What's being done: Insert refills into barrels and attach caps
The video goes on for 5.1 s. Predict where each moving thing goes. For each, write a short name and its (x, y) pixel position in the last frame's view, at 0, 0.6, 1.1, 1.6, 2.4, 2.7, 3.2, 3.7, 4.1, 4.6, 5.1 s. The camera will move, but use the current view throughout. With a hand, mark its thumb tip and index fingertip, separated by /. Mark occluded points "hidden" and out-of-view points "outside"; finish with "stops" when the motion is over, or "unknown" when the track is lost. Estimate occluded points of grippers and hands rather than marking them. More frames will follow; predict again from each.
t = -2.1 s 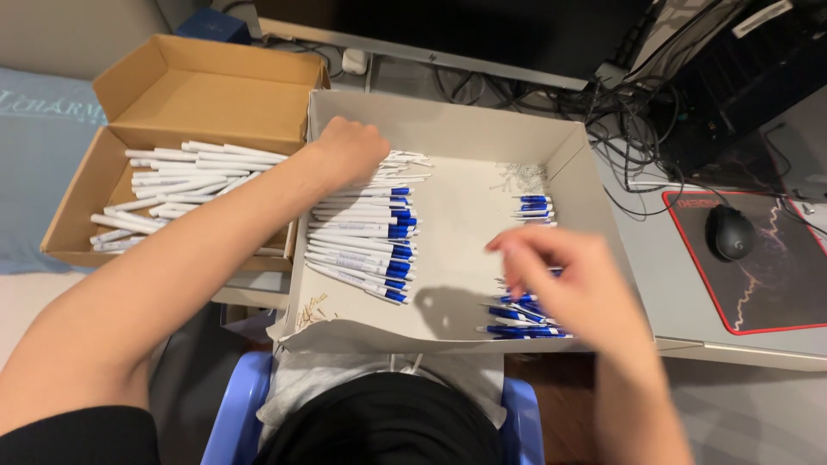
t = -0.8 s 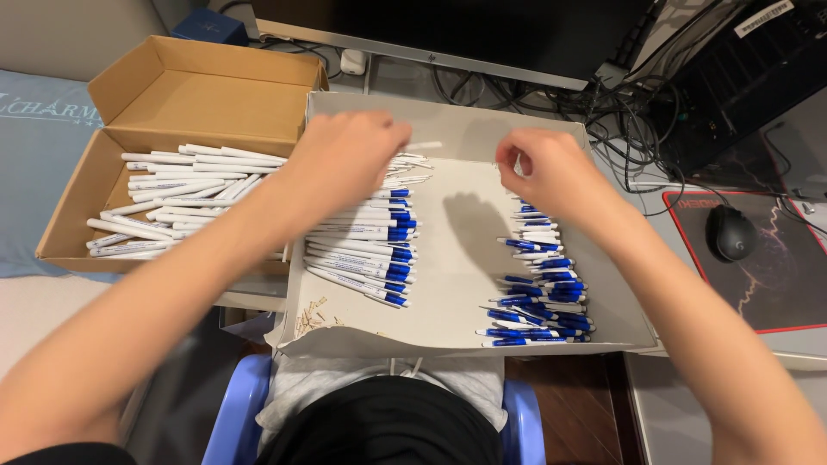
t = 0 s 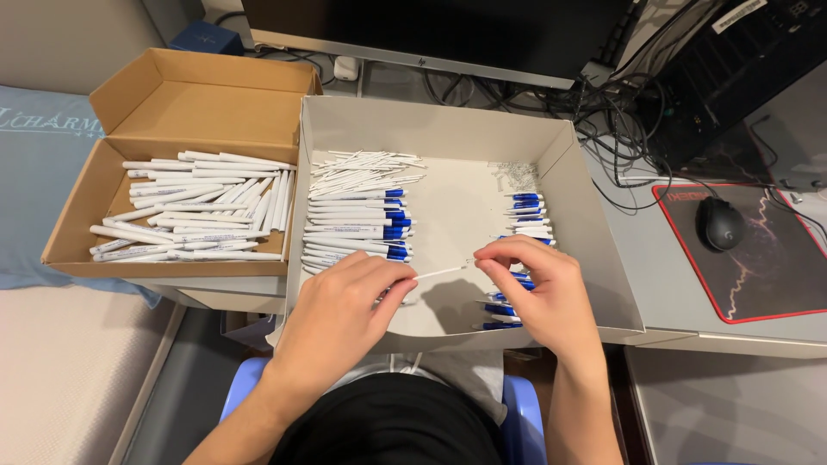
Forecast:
thin white pen refill: (432, 273) (431, 271) (431, 274) (438, 281) (467, 269) (493, 253) (498, 263) (499, 269) (502, 272) (515, 275) (524, 240)
small metal spring: (469, 262) (471, 263) (467, 268) (459, 279) (501, 269) (540, 242) (538, 236) (533, 236) (531, 236) (530, 231) (522, 231)
left hand: (409, 284)/(408, 283) (405, 281)/(403, 283) (406, 285)/(404, 284) (416, 287)/(414, 285) (444, 265)/(435, 278) (397, 278)/(388, 262) (342, 317)/(344, 322) (343, 314)/(343, 320) (336, 311)/(340, 318) (242, 224)/(241, 212) (247, 234)/(238, 236)
right hand: (483, 263)/(478, 264) (483, 265)/(478, 266) (479, 269)/(476, 272) (467, 280)/(464, 282) (488, 274)/(476, 279) (522, 243)/(503, 243) (525, 244)/(509, 247) (522, 244)/(505, 245) (522, 242)/(503, 242) (524, 237)/(502, 248) (534, 238)/(520, 266)

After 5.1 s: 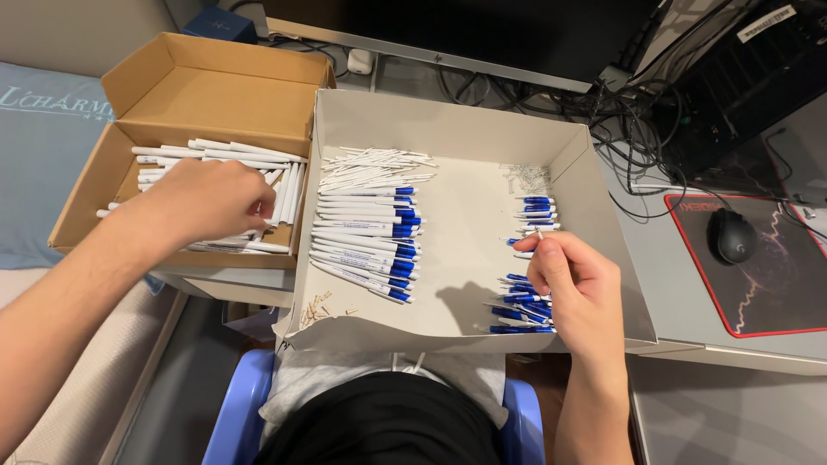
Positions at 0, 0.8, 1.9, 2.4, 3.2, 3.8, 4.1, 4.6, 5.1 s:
white pen barrel: hidden (390, 254) (409, 268) (337, 232) (357, 242) (357, 245) (354, 250) (418, 247) (419, 247)
left hand: (257, 222)/(247, 225) (343, 278)/(340, 260) (376, 289)/(399, 264) (350, 266)/(354, 253) (361, 275)/(369, 272) (361, 276)/(370, 274) (358, 278)/(361, 278) (443, 288)/(429, 253) (443, 271)/(411, 276)
right hand: (550, 240)/(534, 268) (523, 259)/(494, 243) (493, 258)/(444, 227) (417, 305)/(413, 309) (398, 327)/(390, 331) (405, 325)/(407, 328) (416, 320)/(428, 319) (453, 261)/(447, 259) (478, 236)/(473, 228)

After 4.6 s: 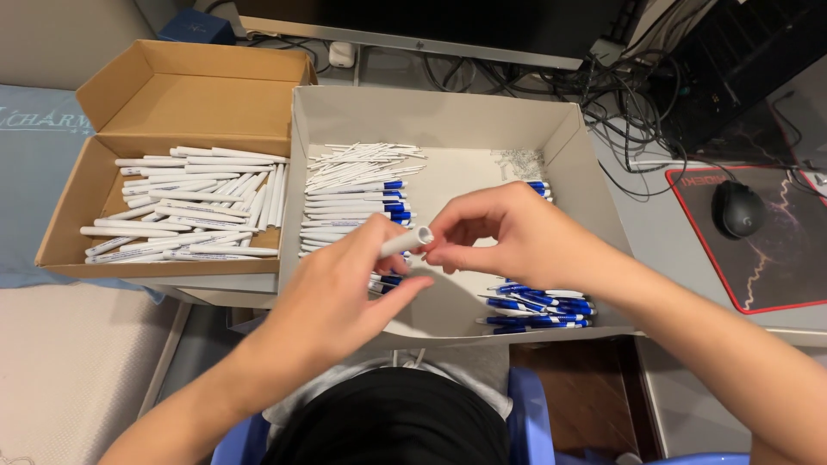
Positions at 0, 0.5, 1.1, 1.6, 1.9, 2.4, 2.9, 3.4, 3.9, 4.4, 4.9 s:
white pen barrel: (398, 244) (398, 245) (383, 243) (395, 245) (411, 261) (424, 270) (407, 272) (394, 260) (398, 235) (425, 248) (421, 237)
blue pen cap with white clip: hidden hidden (508, 214) (479, 236) (453, 257) (456, 261) (469, 269) (461, 267) (454, 265) stops
small brass pen part: hidden (433, 260) (415, 257) (420, 257) hidden hidden hidden (432, 272) hidden hidden hidden
left hand: (426, 285)/(410, 250) (424, 268)/(392, 275) (405, 267)/(367, 281) (416, 272)/(385, 270) (415, 275)/(391, 274) (411, 280)/(404, 277) (421, 280)/(428, 265) (426, 279)/(408, 260) (417, 250)/(398, 253) (433, 263)/(407, 260) (438, 255)/(389, 256)
right hand: (434, 257)/(428, 255) (460, 229)/(456, 221) (513, 214)/(514, 219) (454, 255)/(436, 259) (432, 265)/(425, 265) (441, 277)/(430, 270) (440, 275)/(431, 280) (447, 269)/(430, 281) (452, 279)/(440, 259) (447, 286)/(446, 271) (441, 285)/(447, 266)

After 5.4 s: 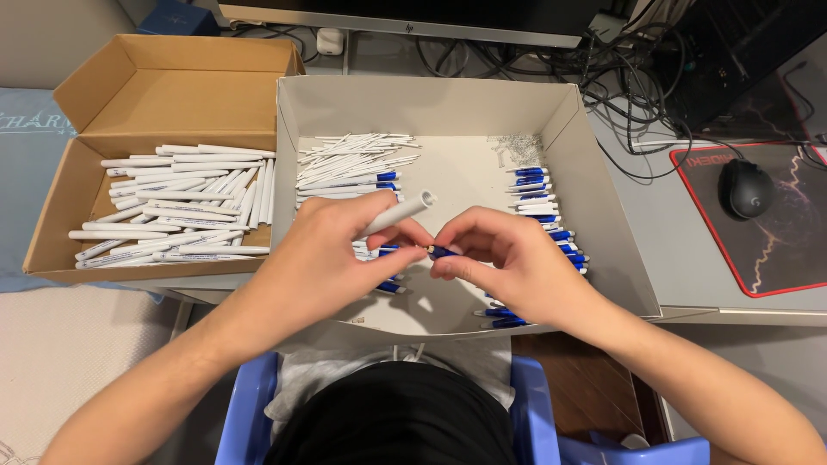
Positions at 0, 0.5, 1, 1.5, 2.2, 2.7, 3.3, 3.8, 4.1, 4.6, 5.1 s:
white pen barrel: (394, 214) (404, 207) (388, 228) (393, 240) (396, 245) (399, 253) (406, 255) (409, 259) (417, 266) (406, 254) (412, 258)
blue pen cap with white clip: (445, 253) (448, 258) (481, 224) (471, 235) (462, 245) (461, 248) (463, 248) (452, 258) (455, 264) (450, 250) (449, 258)
small brass pen part: (430, 249) (428, 255) (464, 217) (447, 234) hidden hidden hidden hidden hidden hidden hidden
left hand: (421, 251)/(426, 250) (419, 250)/(404, 244) (391, 237)/(383, 233) (386, 251)/(391, 233) (389, 254)/(395, 235) (394, 261)/(400, 247) (404, 263)/(419, 252) (406, 267)/(418, 259) (426, 272)/(439, 256) (412, 262)/(422, 246) (416, 266)/(424, 255)
right hand: (439, 267)/(438, 254) (435, 272)/(434, 256) (479, 234)/(468, 204) (464, 245)/(456, 216) (453, 253)/(446, 245) (451, 257)/(444, 249) (458, 251)/(443, 245) (463, 244)/(453, 269) (460, 244)/(462, 284) (459, 257)/(440, 239) (454, 245)/(462, 289)

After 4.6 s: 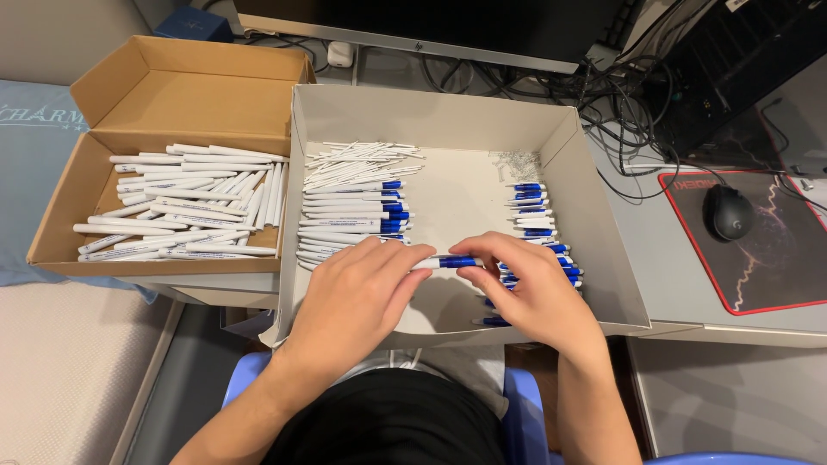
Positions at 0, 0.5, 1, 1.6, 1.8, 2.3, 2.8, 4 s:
right hand: (466, 269)/(449, 250) (463, 256)/(468, 300) (466, 267)/(447, 259) (464, 274)/(447, 260) (464, 268)/(448, 266) (461, 280)/(445, 252) (463, 262)/(460, 291) (466, 271)/(451, 269)

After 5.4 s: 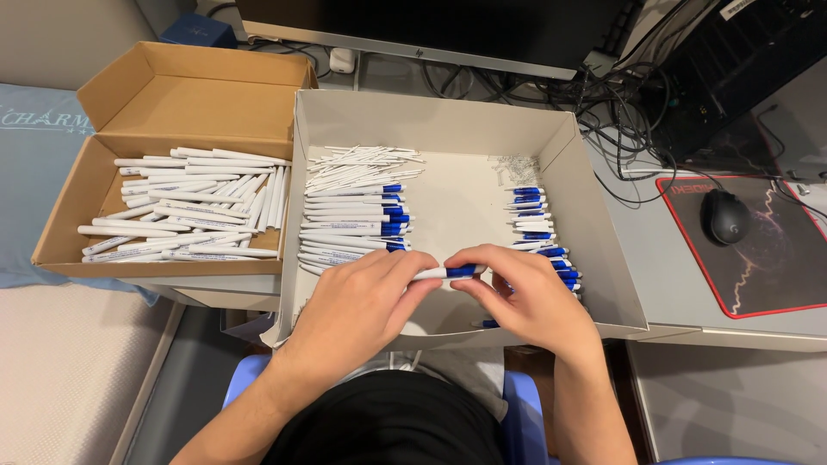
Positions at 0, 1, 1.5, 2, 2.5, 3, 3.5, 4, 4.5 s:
white pen barrel: (419, 274) (379, 231) hidden hidden hidden hidden hidden hidden hidden
blue pen cap with white clip: (463, 271) (417, 219) hidden hidden hidden hidden hidden hidden hidden
thin white pen refill: hidden hidden hidden hidden hidden hidden (439, 149) (442, 236) (395, 232)
left hand: (427, 283)/(434, 271) (374, 243)/(387, 220) (323, 230)/(341, 244) (327, 308)/(339, 325) (337, 319)/(336, 330) (338, 315)/(332, 332) (341, 318)/(340, 327) (424, 247)/(415, 246) (370, 247)/(373, 247)
right hand: (461, 281)/(445, 264) (516, 239)/(477, 255) (570, 221)/(529, 257) (547, 182)/(575, 221) (428, 191)/(421, 183) (420, 179)/(416, 178) (483, 158)/(482, 156) (460, 235)/(454, 236) (509, 192)/(502, 185)

